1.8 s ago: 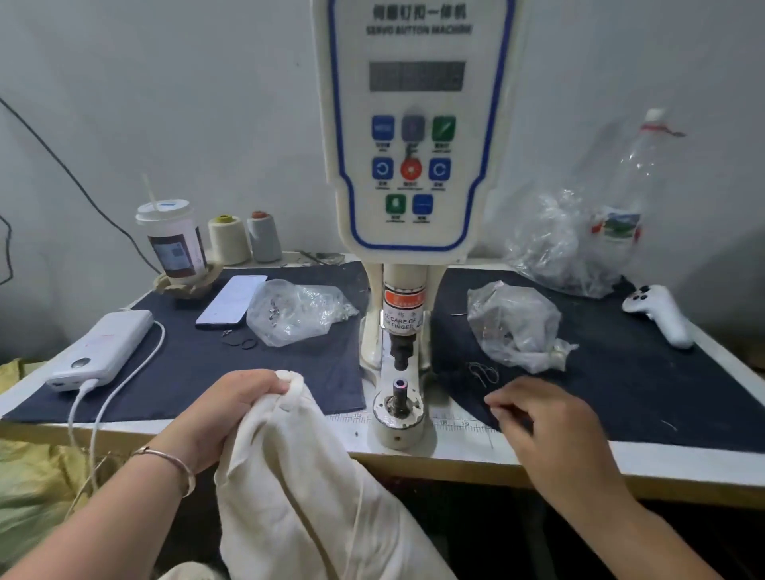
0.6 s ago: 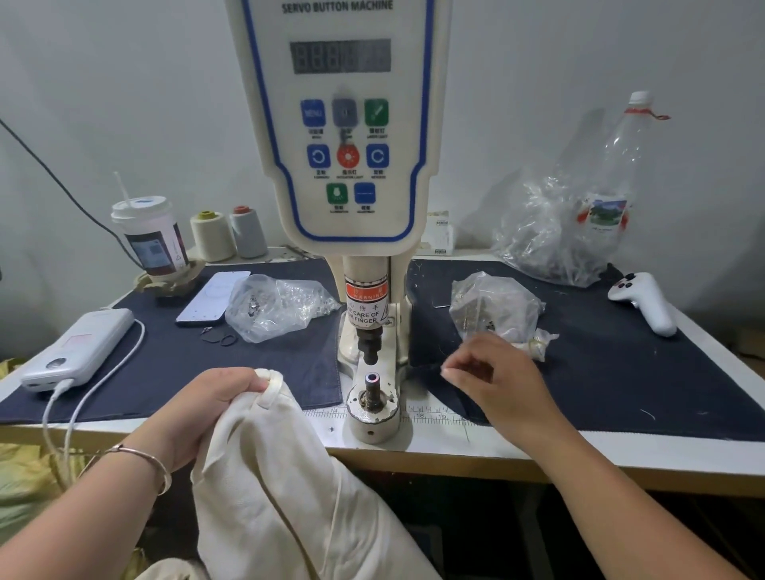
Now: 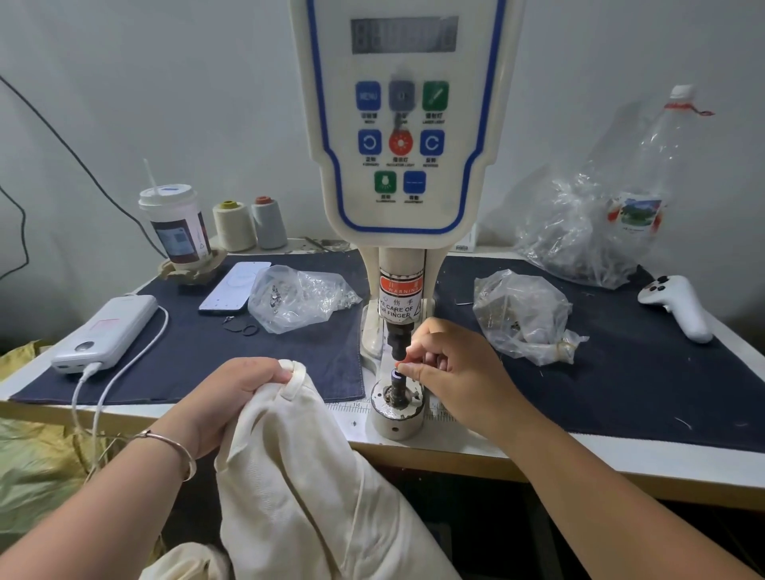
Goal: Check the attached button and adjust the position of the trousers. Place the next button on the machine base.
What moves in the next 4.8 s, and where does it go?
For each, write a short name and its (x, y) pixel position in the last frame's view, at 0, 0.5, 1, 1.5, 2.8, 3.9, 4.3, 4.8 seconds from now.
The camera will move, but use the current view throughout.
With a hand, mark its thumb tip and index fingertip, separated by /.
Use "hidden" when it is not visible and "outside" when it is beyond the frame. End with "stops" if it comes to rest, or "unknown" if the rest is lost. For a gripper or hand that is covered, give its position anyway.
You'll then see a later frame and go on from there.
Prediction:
cream trousers: (308, 484) (311, 488) (335, 531) outside (413, 548) (397, 473) stops
left hand: (295, 375)/(284, 391) (292, 378)/(284, 388) (323, 418)/(311, 425) (386, 542)/(414, 533) (386, 535)/(387, 495) (367, 367)/(361, 378) (374, 382)/(364, 381) (375, 396)/(360, 390)
right hand: (397, 366)/(408, 360) (397, 371)/(402, 369) (428, 405)/(427, 393) (477, 545)/(434, 507) (433, 424)/(446, 447) (422, 358)/(419, 370) (418, 370)/(408, 377) (394, 382)/(436, 394)

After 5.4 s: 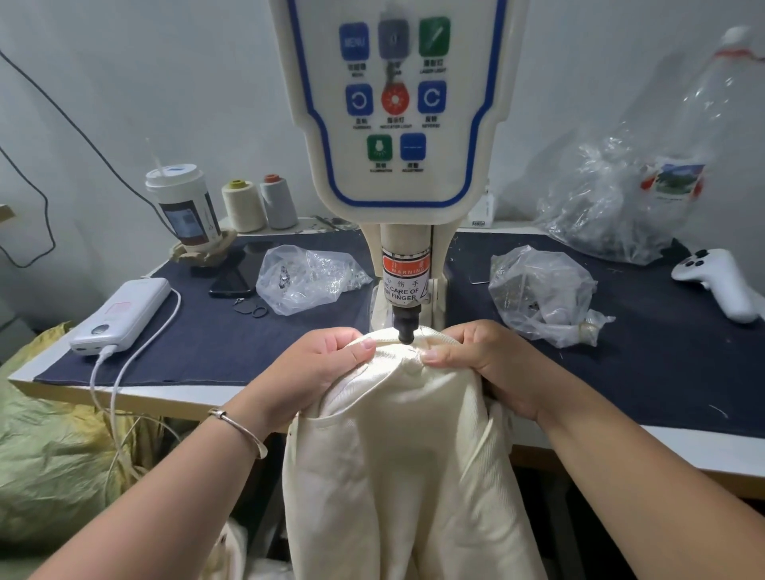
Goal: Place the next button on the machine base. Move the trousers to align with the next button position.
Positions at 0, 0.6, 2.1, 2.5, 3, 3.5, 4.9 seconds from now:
cream trousers: (404, 460) (407, 464) (404, 462) (405, 462) (405, 471) (422, 536) outside
left hand: (384, 342)/(376, 367) (357, 360)/(363, 379) (363, 365)/(361, 379) (361, 364)/(357, 380) (358, 365)/(356, 378) (379, 438)/(372, 448) (420, 459)/(449, 446)
right hand: (419, 362)/(416, 369) (428, 360)/(413, 367) (449, 374)/(449, 376) (450, 376)/(450, 376) (453, 377)/(452, 377) (432, 449)/(459, 465) (452, 455)/(500, 514)

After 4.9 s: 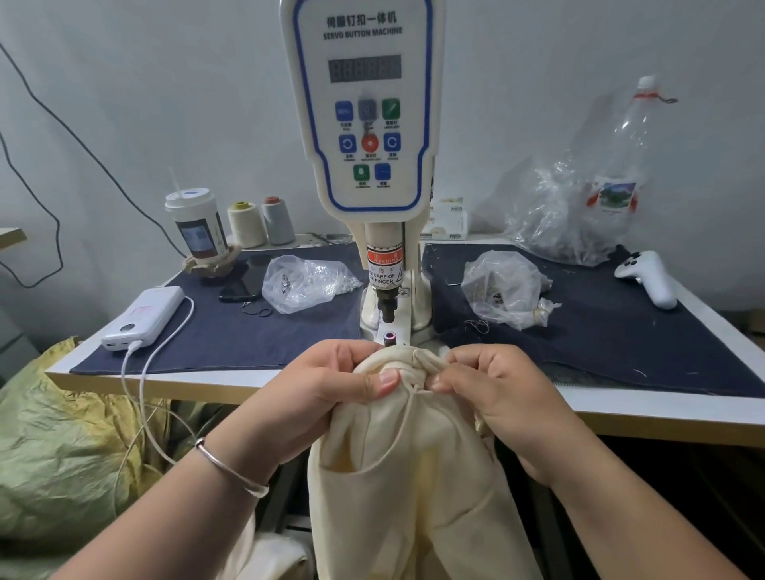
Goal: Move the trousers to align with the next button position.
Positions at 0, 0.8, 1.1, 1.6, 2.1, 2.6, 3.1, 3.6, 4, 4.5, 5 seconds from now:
cream trousers: (409, 472) (410, 469) (413, 476) (414, 471) (398, 446) (387, 423) (387, 422) (382, 420) (382, 426) (382, 427) (382, 420)
left hand: (394, 382)/(417, 380) (412, 381)/(416, 385) (406, 386)/(426, 377) (402, 379)/(417, 373) (375, 339)/(369, 365) (369, 314)/(353, 355) (361, 329)/(348, 354) (355, 340)/(353, 352) (362, 345)/(357, 355) (357, 348)/(352, 351) (354, 352)/(350, 352)
right hand: (417, 380)/(445, 406) (408, 365)/(436, 386) (416, 372)/(454, 388) (419, 378)/(432, 384) (411, 334)/(412, 354) (408, 323)/(414, 348) (409, 328)/(406, 344) (406, 329)/(403, 342) (405, 331)/(400, 342) (407, 334)/(405, 343) (407, 336)/(407, 341)

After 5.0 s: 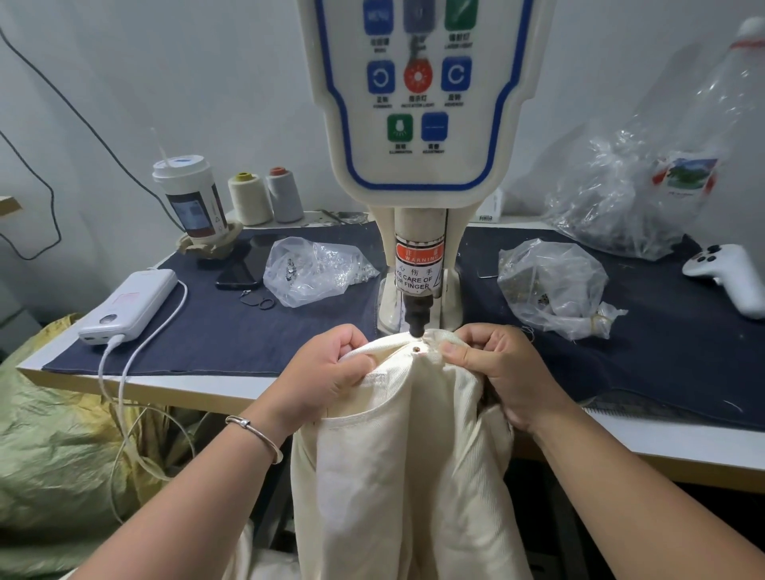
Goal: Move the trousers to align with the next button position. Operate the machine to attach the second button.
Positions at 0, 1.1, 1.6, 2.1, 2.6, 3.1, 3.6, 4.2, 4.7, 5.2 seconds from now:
cream trousers: (404, 454) (429, 560) hidden hidden hidden outside outside hidden outside outside
left hand: (371, 364)/(365, 363) (352, 419)/(323, 431) unknown
right hand: (437, 349)/(438, 357) (507, 443)/(532, 451) unknown

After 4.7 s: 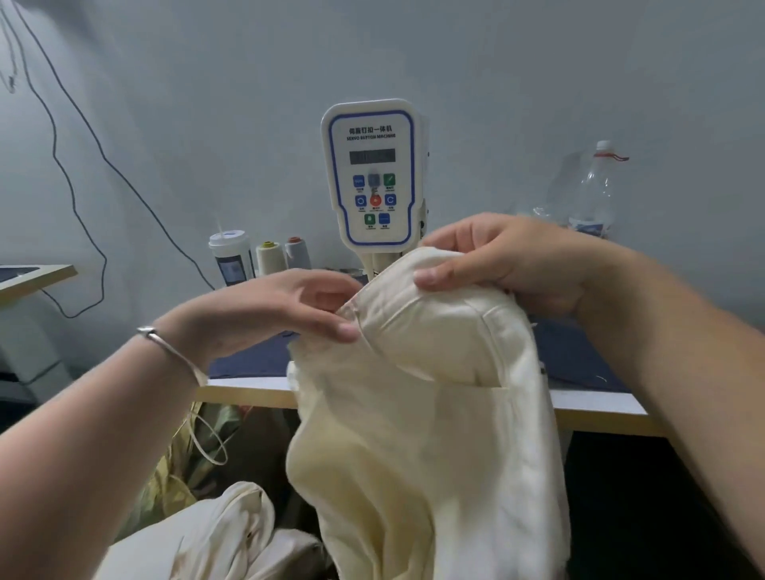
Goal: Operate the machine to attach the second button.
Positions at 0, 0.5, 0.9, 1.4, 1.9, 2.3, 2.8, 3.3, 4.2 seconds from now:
cream trousers: (433, 419) (450, 431) (437, 429) (421, 458) (436, 464) (424, 456) (347, 420) (358, 411) (345, 426)
left hand: (358, 340)/(383, 314) (355, 400)/(387, 381) (377, 364)/(371, 373) (391, 375)/(399, 381) (398, 363)/(396, 366) (390, 373)/(398, 373) (308, 338)/(307, 356) (332, 355)/(323, 360) (314, 368)/(308, 368)
right hand: (421, 286)/(401, 290) (455, 364)/(438, 346) (438, 360)/(428, 351) (392, 407)/(417, 384) (411, 383)/(402, 376) (421, 381)/(406, 376) (505, 327)/(488, 317) (477, 324)/(474, 324) (489, 312)/(489, 318)

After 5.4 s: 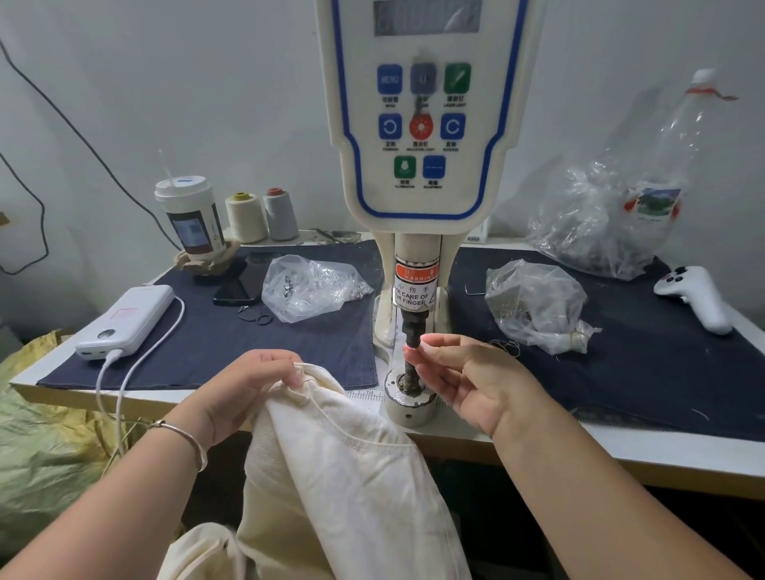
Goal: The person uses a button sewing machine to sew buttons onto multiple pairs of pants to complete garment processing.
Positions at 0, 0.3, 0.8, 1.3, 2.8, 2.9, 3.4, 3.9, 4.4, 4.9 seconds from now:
cream trousers: (347, 484) (345, 485) (347, 486) (348, 490) (294, 425) (294, 425) (299, 426) (316, 479) (344, 484) (344, 482)
small metal button tack: hidden hidden hidden hidden hidden hidden hidden (257, 297) (431, 356) (409, 357)
left hand: (300, 390)/(290, 388) (300, 390)/(291, 388) (301, 390)/(294, 388) (300, 389)/(293, 388) (300, 383)/(287, 386) (300, 381)/(287, 386) (301, 382)/(289, 383) (311, 378)/(314, 389) (303, 390)/(294, 389) (302, 389)/(291, 388)
right hand: (415, 355)/(416, 343) (412, 349)/(419, 341) (415, 354)/(418, 343) (430, 349)/(429, 335) (295, 293)/(298, 290) (296, 295)/(297, 291) (301, 286)/(301, 288) (261, 299)/(259, 309) (435, 358)/(435, 361) (411, 359)/(417, 356)

